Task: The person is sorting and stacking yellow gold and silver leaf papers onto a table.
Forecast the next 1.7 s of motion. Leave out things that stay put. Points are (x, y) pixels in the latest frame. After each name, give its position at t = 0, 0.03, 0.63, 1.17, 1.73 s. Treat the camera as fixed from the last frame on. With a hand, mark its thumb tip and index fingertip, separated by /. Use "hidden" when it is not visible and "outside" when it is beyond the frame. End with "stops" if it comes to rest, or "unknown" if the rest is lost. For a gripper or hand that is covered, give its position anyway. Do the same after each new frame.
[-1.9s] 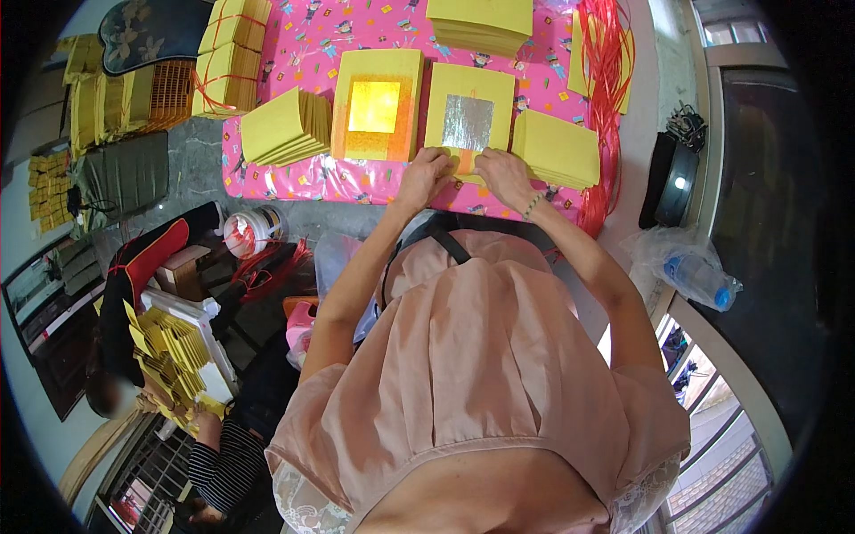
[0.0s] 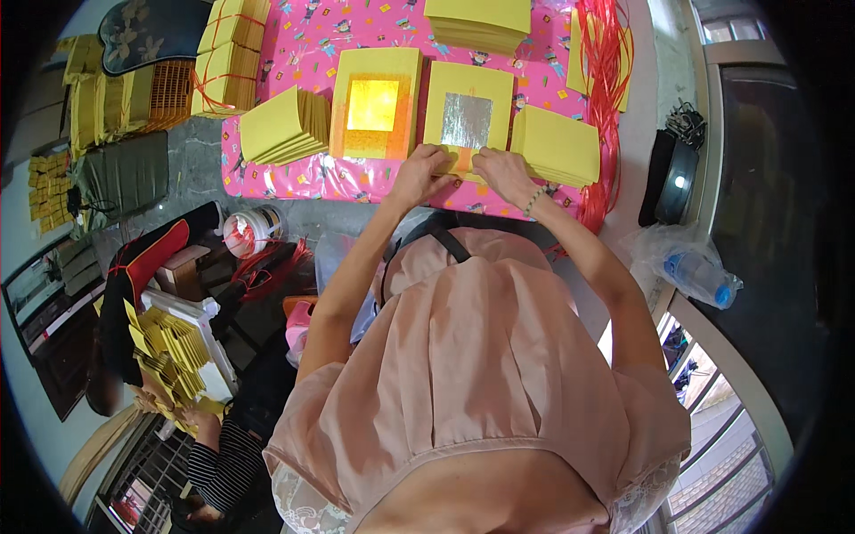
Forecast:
yellow paper with silver leaf: (468, 117) (467, 117) (469, 111) (471, 94) (468, 95)
left hand: (449, 176)/(449, 159) (450, 177)/(450, 159) (447, 164)/(454, 147) (477, 155)/(483, 106) (484, 153)/(482, 103)
right hand: (476, 170)/(482, 168) (476, 170)/(482, 167) (484, 160)/(479, 148) (490, 85)/(487, 73) (475, 86)/(478, 70)

